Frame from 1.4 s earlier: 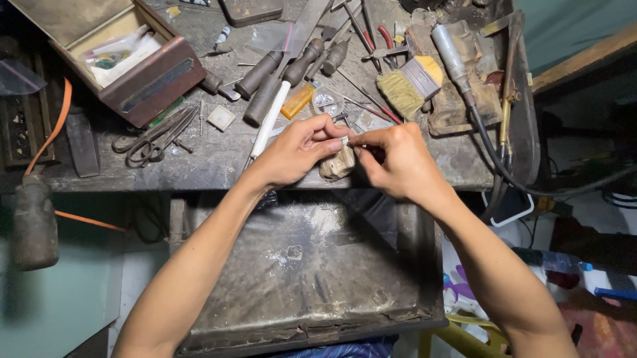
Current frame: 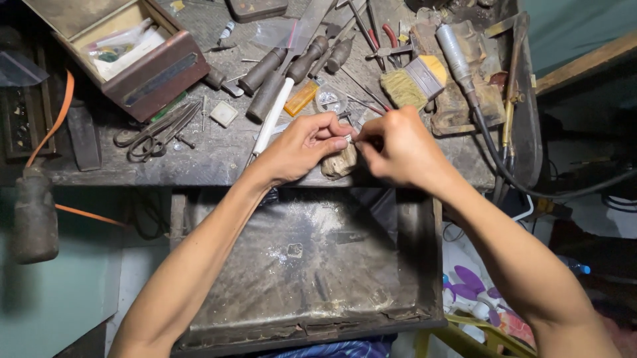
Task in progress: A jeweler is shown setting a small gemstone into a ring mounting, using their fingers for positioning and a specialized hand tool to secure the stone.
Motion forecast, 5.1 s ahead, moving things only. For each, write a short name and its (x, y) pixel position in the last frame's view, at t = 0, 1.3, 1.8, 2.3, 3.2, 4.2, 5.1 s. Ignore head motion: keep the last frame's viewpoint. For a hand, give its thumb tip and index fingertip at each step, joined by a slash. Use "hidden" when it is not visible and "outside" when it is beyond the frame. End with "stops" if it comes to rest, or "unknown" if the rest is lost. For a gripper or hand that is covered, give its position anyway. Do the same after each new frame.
stone-setting tool with dark wooden handle: (372, 142) (373, 143) (372, 142) (371, 143) (373, 143) (378, 155) (377, 151)
right hand: (363, 150)/(364, 149) (364, 151)/(366, 152) (364, 149)/(369, 152) (366, 148)/(370, 152) (362, 149)/(368, 153) (367, 152)/(355, 145) (364, 151)/(353, 142)

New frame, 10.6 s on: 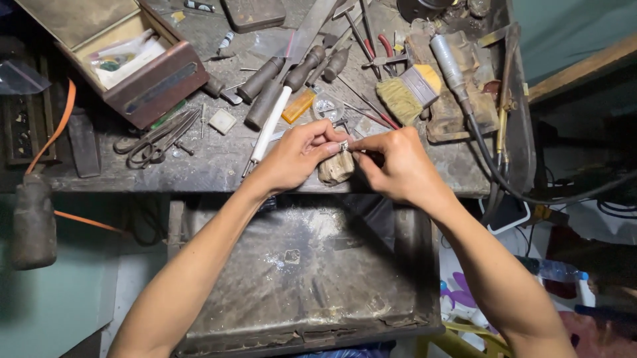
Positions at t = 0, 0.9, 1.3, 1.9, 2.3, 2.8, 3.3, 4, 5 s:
right hand: (359, 163)/(351, 155) (361, 154)/(352, 148) (363, 160)/(362, 164) (359, 158)/(359, 157) (359, 155)/(362, 158) (360, 154)/(361, 157) (360, 155)/(362, 156) (356, 162)/(364, 165) (355, 144)/(349, 139)

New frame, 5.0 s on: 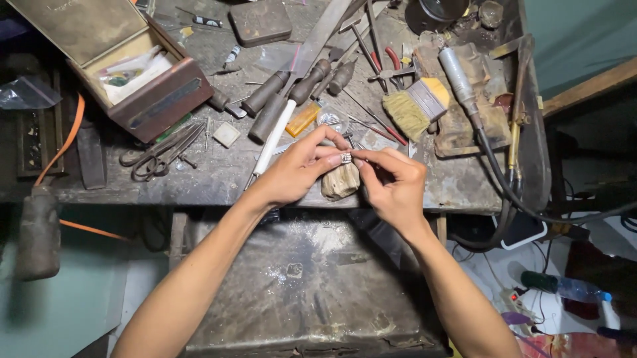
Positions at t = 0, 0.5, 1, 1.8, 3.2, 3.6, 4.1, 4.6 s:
right hand: (358, 159)/(351, 155) (367, 170)/(358, 165) (366, 170)/(356, 165) (366, 172)/(357, 166) (365, 171)/(360, 170) (365, 169)/(364, 172) stops

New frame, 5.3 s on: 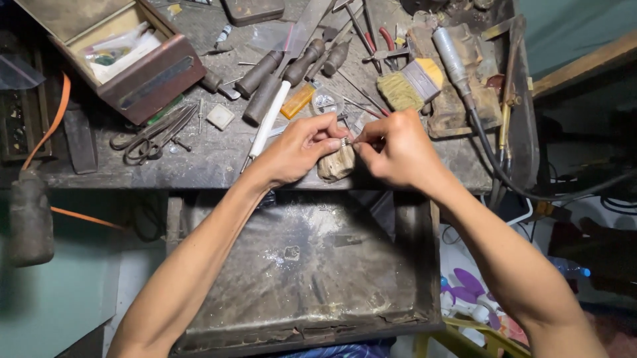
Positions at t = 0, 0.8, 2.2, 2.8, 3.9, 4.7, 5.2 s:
stone-setting tool with dark wooden handle: (373, 144) (373, 145) (378, 152) (378, 151) (377, 152) (369, 158) (368, 158)
left hand: (340, 142)/(338, 138) (340, 141)/(338, 138) (340, 143)/(342, 130) (337, 140)/(342, 126) (342, 140)/(349, 122) (339, 147)/(346, 115) (339, 148)/(345, 116)
right hand: (361, 149)/(362, 150) (359, 150)/(359, 152) (355, 143)/(351, 134) (358, 137)/(350, 133) (358, 136)/(352, 130) (349, 142)/(347, 138) (349, 142)/(346, 139)

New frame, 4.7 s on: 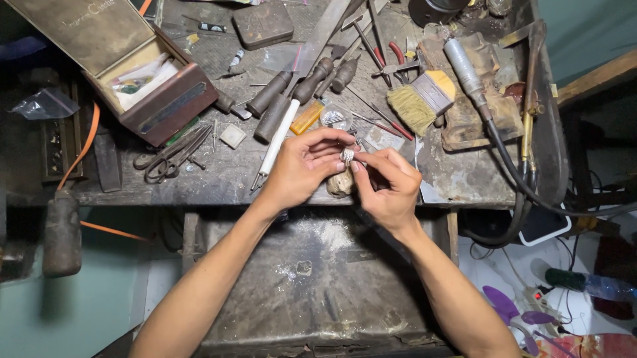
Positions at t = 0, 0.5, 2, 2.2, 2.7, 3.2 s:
stone-setting tool with dark wooden handle: (375, 176) (375, 176) (400, 160) (386, 137) (358, 92) (378, 85)
left hand: (346, 165)/(352, 133) (346, 166)/(351, 134) (347, 163)/(351, 130) (348, 165)/(349, 134) (346, 167)/(341, 141) (348, 171)/(342, 151)
right hand: (355, 160)/(352, 156) (355, 160)/(351, 157) (390, 153)/(378, 133) (394, 123)/(377, 99) (368, 95)/(362, 100) (395, 52)/(400, 61)

